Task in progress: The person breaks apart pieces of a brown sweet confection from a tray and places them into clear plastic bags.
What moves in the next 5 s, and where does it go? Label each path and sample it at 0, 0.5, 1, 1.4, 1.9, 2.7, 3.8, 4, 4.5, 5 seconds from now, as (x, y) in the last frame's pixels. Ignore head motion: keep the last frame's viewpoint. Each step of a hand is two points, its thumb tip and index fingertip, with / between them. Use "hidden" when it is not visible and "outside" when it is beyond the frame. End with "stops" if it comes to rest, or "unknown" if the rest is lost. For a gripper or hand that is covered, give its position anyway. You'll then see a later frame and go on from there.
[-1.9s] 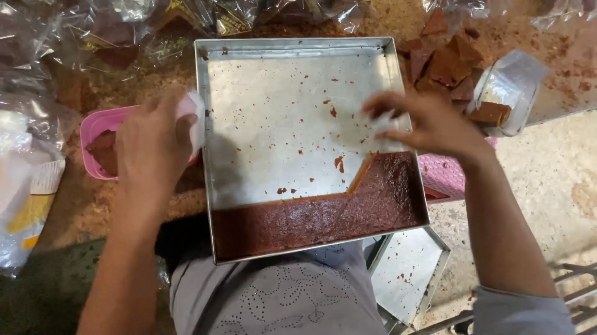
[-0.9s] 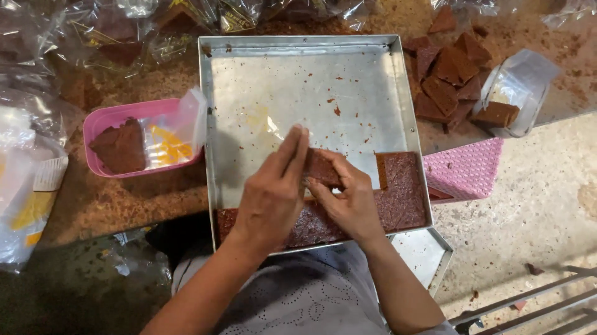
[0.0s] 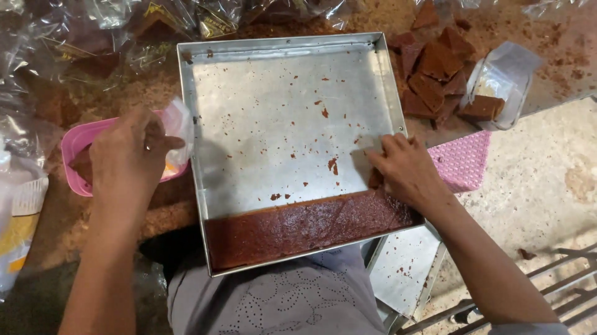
brown confection triangle: (376, 177) (326, 165) (321, 164) (306, 170) (302, 177) hidden hidden hidden hidden hidden
brown confection triangle: (396, 175) (396, 175) (396, 175) (396, 175) (396, 175) (388, 174) (293, 144) (374, 60) hidden hidden
brown confection triangle: hidden hidden hidden hidden hidden hidden (212, 236) (213, 233) (216, 229) (298, 142)
clear plastic bag with yellow label: hidden hidden hidden (160, 136) (242, 155) hidden hidden hidden hidden hidden
clear plastic bag with yellow label: hidden hidden hidden hidden hidden hidden (289, 144) (369, 52) hidden hidden
left hand: (182, 138)/(157, 136) (177, 159)/(183, 127) (167, 162)/(165, 141) (176, 167)/(196, 140) (285, 187)/(292, 152) (152, 144)/(170, 113) (317, 204)/(333, 175) (218, 134)/(230, 105) (170, 135)/(164, 126) (166, 152)/(176, 139)
right hand: (380, 178)/(370, 154) (342, 181)/(340, 153) (327, 176)/(326, 155) (325, 178)/(319, 160) (298, 185)/(303, 163) (403, 175)/(377, 167) (297, 170)/(301, 140) (383, 77)/outside (231, 243)/(234, 224) (299, 161)/(306, 138)

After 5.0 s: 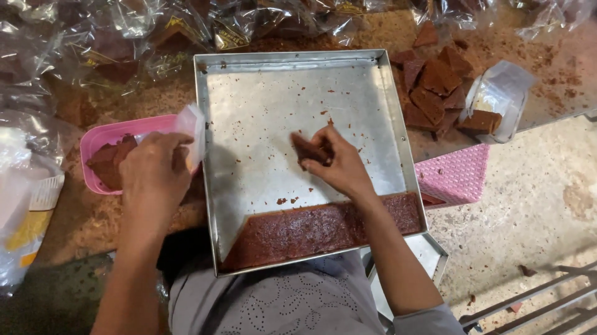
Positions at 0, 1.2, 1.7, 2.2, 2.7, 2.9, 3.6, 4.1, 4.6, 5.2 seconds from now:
brown confection triangle: (308, 149) (256, 139) hidden hidden hidden hidden hidden hidden hidden hidden
brown confection triangle: (244, 249) (244, 249) (244, 249) (247, 182) (309, 138) (286, 164) (302, 161) (295, 176) (311, 163) (269, 163)
brown confection triangle: hidden hidden (257, 237) (253, 202) (242, 187) stops
clear plastic bag with yellow label: hidden hidden hidden hidden hidden (161, 147) (250, 152) (256, 136) (259, 155) (263, 163)
left hand: (180, 155)/(190, 144) (308, 187)/(326, 155) (199, 138)/(182, 103) (181, 146)/(174, 139) (167, 151)/(180, 138) (212, 143)/(208, 135) (276, 173)/(284, 155) (265, 175)/(272, 144) (287, 191)/(299, 141) (295, 188)/(308, 150)
right hand: (307, 167)/(314, 146) (293, 172)/(284, 157) (304, 140)/(293, 104) (262, 187)/(241, 173) (327, 144)/(307, 145) (307, 173)/(298, 161) (293, 165)/(304, 155) (311, 184)/(313, 169) (311, 167)/(320, 160) (294, 178)/(293, 175)

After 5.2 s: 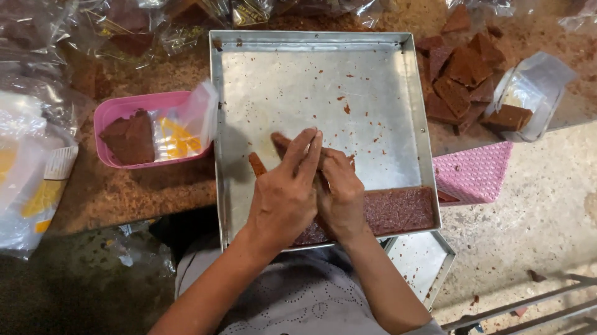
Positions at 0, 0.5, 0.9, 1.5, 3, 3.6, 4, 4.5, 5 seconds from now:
brown confection triangle: (257, 165) (257, 165) (257, 165) (310, 144) hidden hidden hidden hidden hidden
brown confection triangle: (282, 229) (282, 229) (282, 229) (282, 229) (277, 164) (306, 123) hidden hidden hidden
brown confection triangle: hidden hidden (304, 212) (304, 212) (304, 212) (304, 212) (304, 212) (310, 175) (323, 160)
left hand: (309, 174)/(326, 135) (309, 169)/(319, 142) (182, 123)/(197, 94) (221, 128)/(225, 123) (172, 118)/(191, 109) (328, 194)/(347, 157) (182, 124)/(197, 78) (179, 132)/(192, 120) (297, 181)/(303, 127)
right hand: (309, 164)/(308, 161) (314, 174)/(327, 151) (318, 93)/(338, 59) (326, 158)/(324, 126) (279, 180)/(273, 166) (315, 146)/(314, 122) (349, 111)/(356, 81) (318, 194)/(316, 165) (315, 172)/(342, 154)

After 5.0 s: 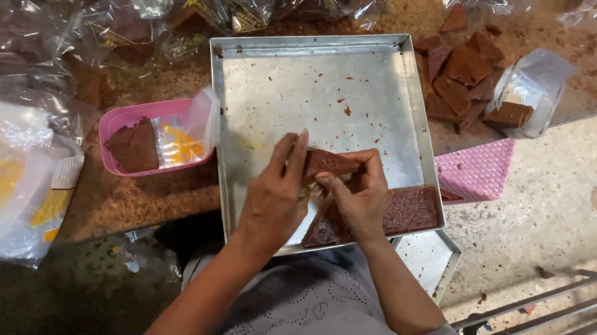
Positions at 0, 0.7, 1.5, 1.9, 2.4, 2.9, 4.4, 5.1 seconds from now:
brown confection triangle: (326, 164) (296, 134) hidden hidden hidden hidden hidden hidden
brown confection triangle: (323, 231) (321, 231) (320, 231) (315, 220) (313, 169) (311, 165) hidden hidden
brown confection triangle: (328, 196) (328, 196) (328, 196) (328, 196) (328, 196) (328, 196) (328, 196) (326, 173)
clear plastic bag with yellow label: (261, 144) (310, 135) hidden hidden hidden hidden hidden hidden
clear plastic bag with yellow label: hidden hidden hidden hidden (257, 148) (257, 124) hidden hidden
left hand: (301, 185)/(307, 132) (333, 189)/(332, 166) (199, 124)/(185, 113) (183, 118)/(192, 117) (286, 182)/(297, 131) (280, 152)/(291, 134) (197, 134)/(201, 119) (208, 161)/(225, 133)
right hand: (320, 176)/(345, 157) (309, 189)/(309, 171) (335, 224)/(320, 204) (328, 226)/(311, 204) (301, 186)/(302, 153) (320, 179)/(323, 164) (336, 188)/(315, 155) (355, 172)/(340, 159)

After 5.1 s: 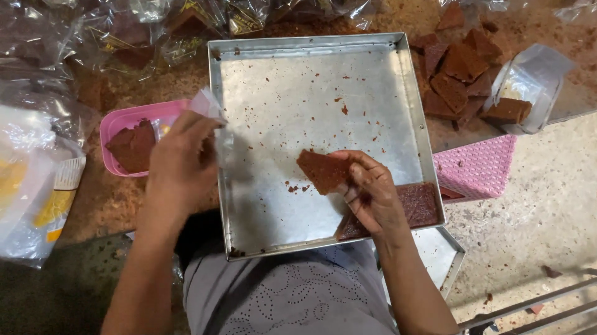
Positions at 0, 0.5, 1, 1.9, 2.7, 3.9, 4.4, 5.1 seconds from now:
brown confection triangle: (324, 170) (306, 141) hidden hidden hidden hidden hidden hidden
brown confection triangle: (352, 226) (352, 226) (352, 226) (334, 154) hidden hidden hidden hidden
brown confection triangle: hidden hidden (325, 204) (325, 204) (325, 204) (333, 159) (320, 183) (342, 189)
clear plastic bag with yellow label: (177, 128) (306, 138) hidden hidden hidden hidden hidden hidden
clear plastic bag with yellow label: hidden hidden hidden hidden hidden (276, 147) (252, 144) (339, 184)
left hand: (207, 160)/(223, 133) (315, 190)/(331, 154) (211, 120)/(198, 92) (261, 160)/(279, 129) (203, 118)/(192, 84) (278, 169)/(286, 162) (273, 167)/(272, 165) (338, 219)/(347, 185)
right hand: (352, 169)/(337, 157) (324, 161)/(334, 143) unknown

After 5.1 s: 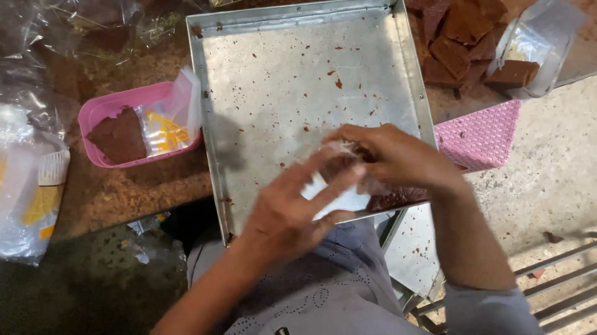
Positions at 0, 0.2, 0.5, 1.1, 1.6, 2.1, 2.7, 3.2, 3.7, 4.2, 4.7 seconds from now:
brown confection triangle: (398, 192) (398, 192) (382, 198) (319, 163) (315, 129) hidden hidden hidden hidden hidden hidden
brown confection triangle: (415, 175) (415, 175) (415, 175) (415, 175) (399, 173) (385, 171) (333, 148) (307, 141) (269, 117) hidden hidden
brown confection triangle: (429, 181) (429, 181) (429, 181) (429, 181) (429, 181) (429, 181) (429, 181) (429, 181) (429, 181) (429, 181) (410, 159)
clear plastic bag with yellow label: hidden hidden hidden (220, 113) (317, 133) hidden hidden hidden hidden hidden hidden
clear plastic bag with yellow label: hidden hidden hidden hidden hidden hidden (144, 99) (249, 137) (283, 118) hidden hidden
left hand: (335, 199)/(342, 163) (177, 93)/(160, 41) (180, 109)/(166, 95) (246, 145)/(254, 121) (322, 176)/(340, 149) (182, 112)/(176, 105) (178, 125)/(200, 111) (287, 166)/(299, 122) (312, 168)/(332, 128) (185, 98)/(182, 60) (148, 115)/(172, 92)
right hand: (351, 160)/(333, 134) (462, 40)/(477, 21) (394, 198)/(378, 172) (329, 182)/(314, 143) (319, 142)/(319, 115) (393, 169)/(370, 144) (351, 152)/(351, 129) (300, 152)/(320, 148) (298, 155)/(293, 145) (481, 75)/(499, 34) (406, 174)/(402, 145)

